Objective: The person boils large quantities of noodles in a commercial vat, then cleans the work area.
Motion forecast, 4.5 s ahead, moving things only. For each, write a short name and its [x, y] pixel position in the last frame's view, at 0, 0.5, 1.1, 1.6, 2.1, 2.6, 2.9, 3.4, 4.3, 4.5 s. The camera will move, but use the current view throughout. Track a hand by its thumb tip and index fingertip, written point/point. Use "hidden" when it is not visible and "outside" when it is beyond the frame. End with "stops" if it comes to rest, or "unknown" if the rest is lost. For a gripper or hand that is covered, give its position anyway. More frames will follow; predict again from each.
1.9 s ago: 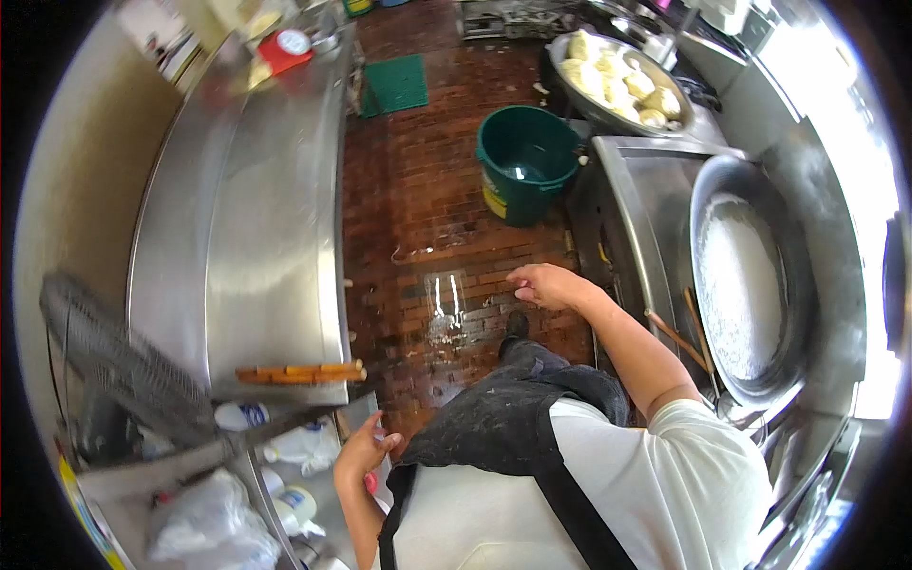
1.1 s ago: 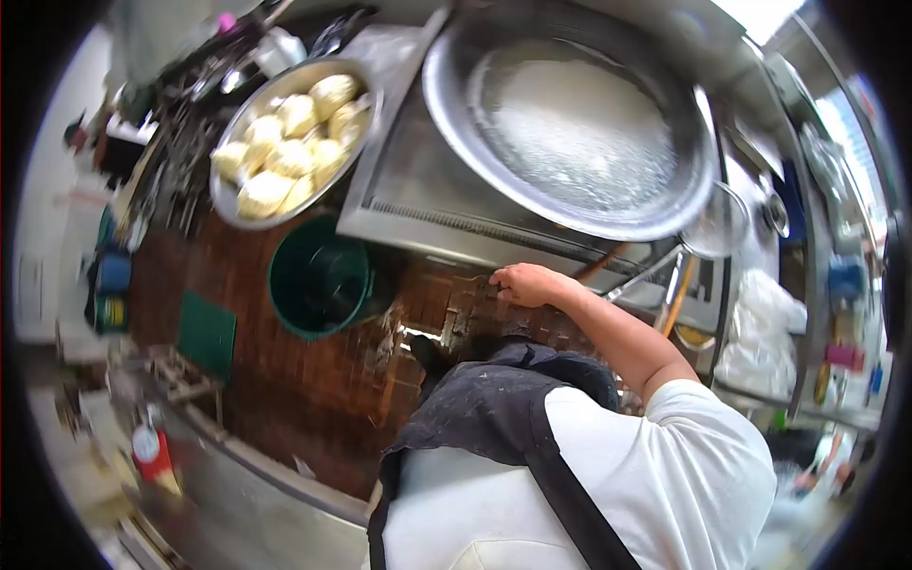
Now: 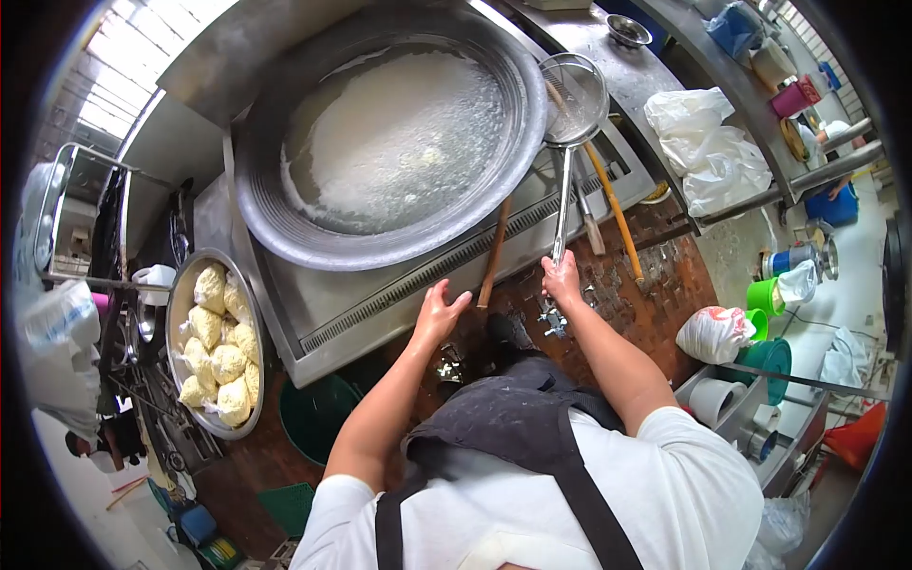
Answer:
wooden-handled mesh skimmer: [569, 108] [569, 108] [569, 108] [569, 108] [563, 121] [561, 128] [566, 130] [604, 102] [400, 211] [436, 230]
metal-handled wire skimmer: [570, 140] [578, 142] [576, 144] [576, 143] [580, 145] [581, 142] [582, 140] [608, 135] [597, 126] [601, 125]
long wooden stick: [494, 254] [497, 242] [443, 260] [432, 267] stops
left hand: [468, 297]/[443, 278] [488, 300]/[479, 286] [355, 369]/[351, 365] [447, 284]/[437, 275] [464, 244]/[443, 240] [472, 252]/[457, 247] [503, 257]/[481, 255] [577, 238]/[565, 227] [439, 444]/[419, 437] [460, 448]/[437, 442]
right hand: [544, 257]/[554, 259] [564, 266]/[578, 249] [564, 261]/[577, 263] [572, 250]/[581, 258] [576, 254]/[584, 259] [574, 248]/[582, 258] [572, 252]/[581, 259] [593, 242]/[600, 241] [616, 235]/[629, 224] [601, 235]/[614, 207]

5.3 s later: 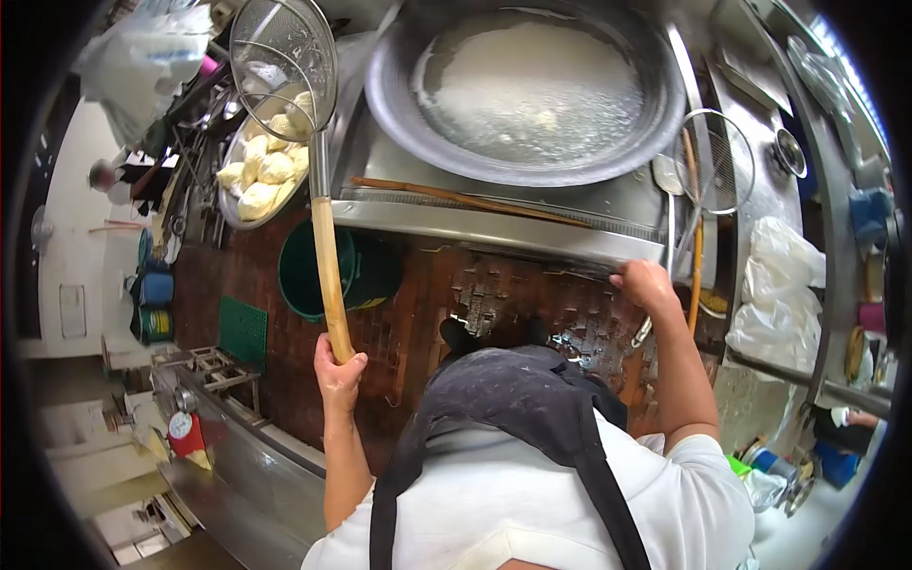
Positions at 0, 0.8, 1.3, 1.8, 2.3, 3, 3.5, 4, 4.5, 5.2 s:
wooden-handled mesh skimmer: [311, 125] [196, 194] [178, 149] [243, 104] [303, 71] [340, 72] [396, 75] [633, 79] [608, 121] [402, 136]
long wooden stick: [470, 201] [432, 191] [419, 265] [587, 260] [664, 220] [655, 234] stops
left hand: [362, 355]/[345, 343] [263, 354]/[253, 346] [262, 291]/[254, 284] [308, 299]/[296, 289] [337, 302]/[323, 291] [340, 302]/[327, 287] [369, 285]/[362, 269] [453, 277]/[450, 268] [374, 415]/[374, 421] [331, 340]/[331, 341]
right hand: [611, 281]/[623, 276] [400, 187]/[404, 185] [431, 248]/[431, 241] [592, 239]/[591, 240] [628, 258]/[635, 251] [647, 264]/[655, 256] [524, 239]/[532, 230] [594, 156]/[609, 151] [599, 209]/[605, 216] [414, 273]/[429, 258]

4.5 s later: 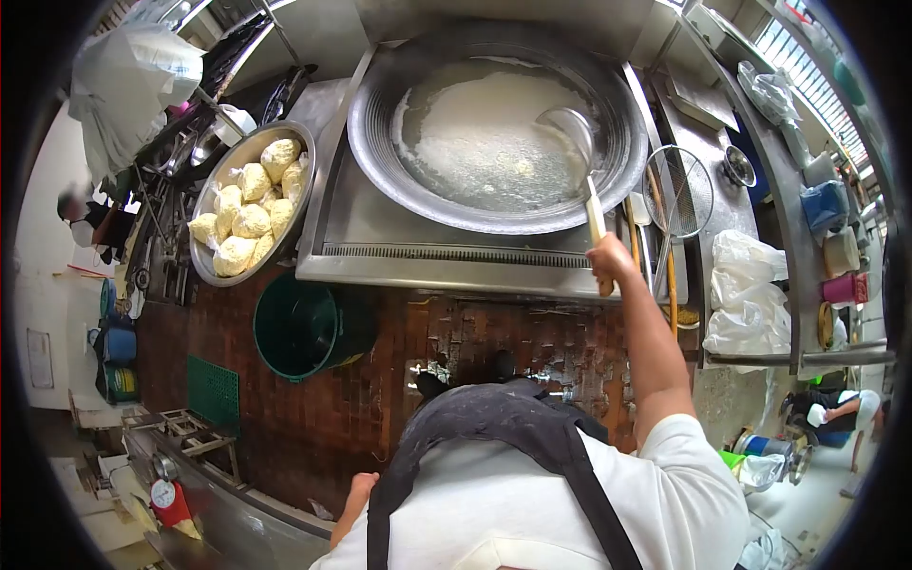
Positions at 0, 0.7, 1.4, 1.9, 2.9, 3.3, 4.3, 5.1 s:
wooden-handled mesh skimmer: [584, 167] [377, 199] [384, 169] [610, 102] [409, 149] [367, 200] [584, 98] [418, 174]
left hand: [378, 472]/[379, 477] [327, 401]/[327, 402] [338, 420]/[338, 421] [352, 401]/[352, 403] [351, 411]/[350, 411] [346, 423]/[344, 424] [345, 417]/[344, 418] [342, 407]/[342, 408]
right hand: [586, 249]/[592, 255] [439, 326]/[452, 310] [460, 298]/[466, 273] [614, 167]/[623, 168] [451, 222]/[456, 219] [452, 312]/[457, 278] [600, 175]/[611, 168] [443, 254]/[451, 256]

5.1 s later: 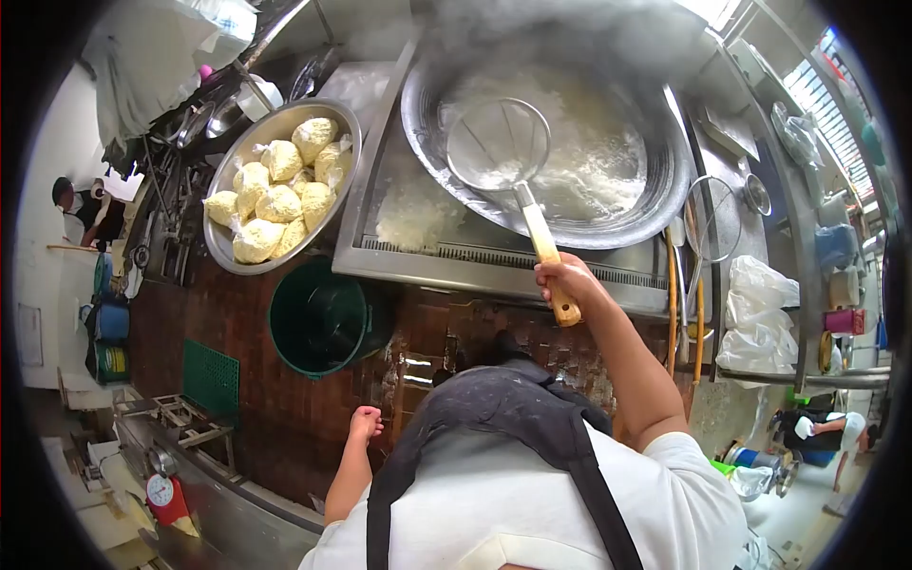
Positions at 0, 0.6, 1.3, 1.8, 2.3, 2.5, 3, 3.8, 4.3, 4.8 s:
wooden-handled mesh skimmer: [517, 182] [441, 215] [526, 181] [443, 230] [503, 151] [621, 88] [608, 96] [522, 152] [458, 193] [438, 200]
left hand: [379, 411]/[378, 412] [376, 411]/[375, 413] [377, 422]/[376, 423] [394, 418]/[385, 409] [391, 418]/[384, 407] [397, 419]/[392, 410] [427, 451]/[418, 444] [404, 421]/[399, 411] [389, 437]/[384, 428] [391, 436]/[386, 427]
right hand: [538, 268]/[544, 271] [534, 327]/[533, 297] [568, 307]/[577, 278] [543, 350]/[540, 318] [564, 286]/[571, 258] [637, 203]/[648, 188] [628, 140]/[629, 151] [552, 230]/[558, 230] [532, 324]/[537, 286] [524, 319]/[524, 288]

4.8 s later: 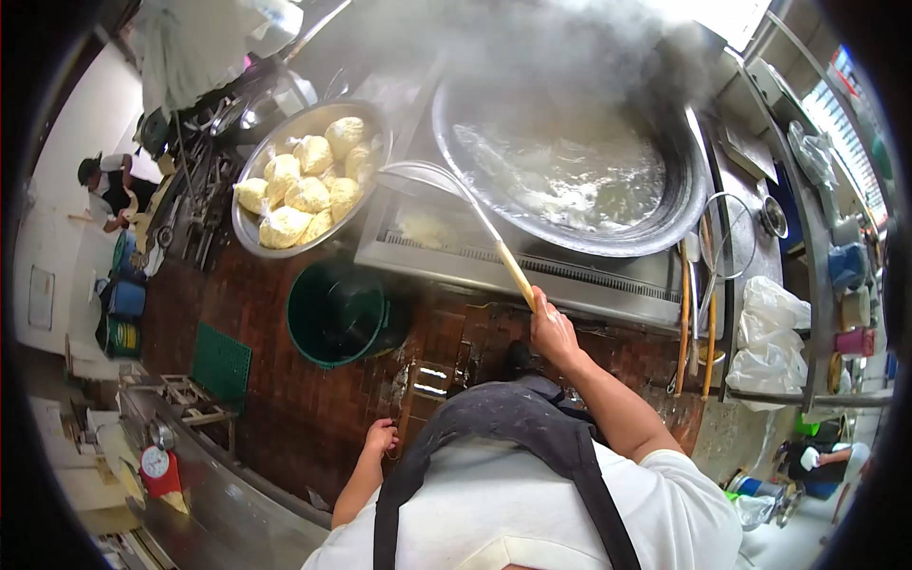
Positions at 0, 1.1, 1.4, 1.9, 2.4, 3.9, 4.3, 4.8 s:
wooden-handled mesh skimmer: [462, 197] [623, 212] [573, 213] [482, 205] [463, 218] [723, 257] stops
left hand: [396, 429]/[392, 420] [408, 417]/[405, 407] [401, 416]/[399, 406] [373, 447]/[370, 438] [388, 439]/[386, 429] [459, 427]/[451, 419] [469, 442]/[463, 429] [452, 464]/[444, 455]
right hand: [537, 316]/[538, 286] [639, 276]/[642, 280] [590, 301]/[596, 299] [527, 351]/[536, 325] [539, 335]/[538, 307] [700, 343]/[715, 329] [688, 347]/[710, 326] [681, 344]/[703, 321]

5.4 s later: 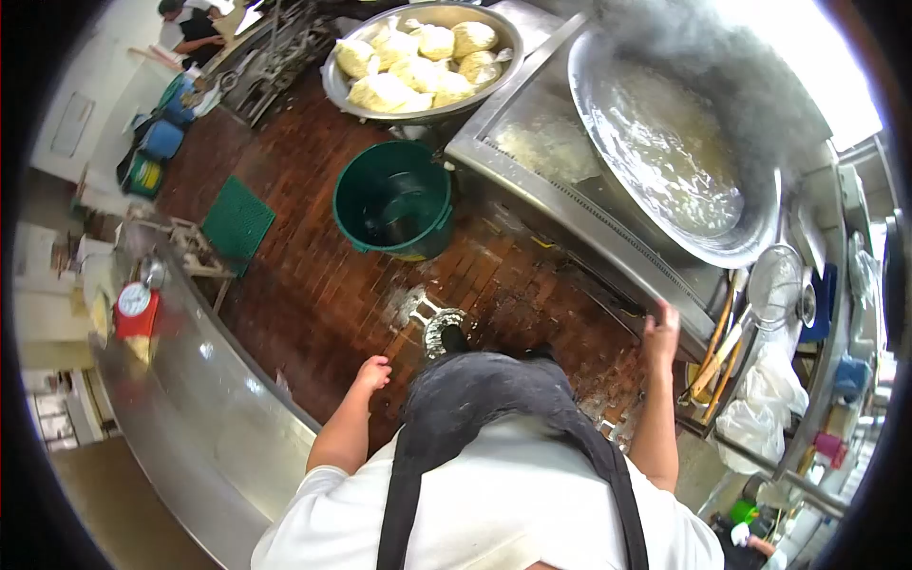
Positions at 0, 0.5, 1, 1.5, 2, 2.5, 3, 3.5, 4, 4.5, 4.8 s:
small metal pot: hidden [397, 228] [397, 228] [397, 228] [397, 228] [397, 228] [397, 228] [404, 230] [410, 237] [422, 235] [433, 239]
left hand: [389, 370]/[387, 360] [372, 328]/[369, 320] [349, 232]/[333, 234] [346, 216]/[333, 214] [345, 217]/[335, 215] [345, 216]/[336, 213] [353, 202]/[347, 188] [384, 232]/[384, 236] [384, 238]/[384, 240] [395, 242]/[395, 243] [412, 245]/[412, 246]
right hand: [653, 318]/[662, 299] [511, 270]/[509, 256] [407, 178]/[418, 164] [435, 156]/[444, 152] [438, 151]/[437, 148] [437, 154]/[438, 152] [425, 205]/[424, 204] stops

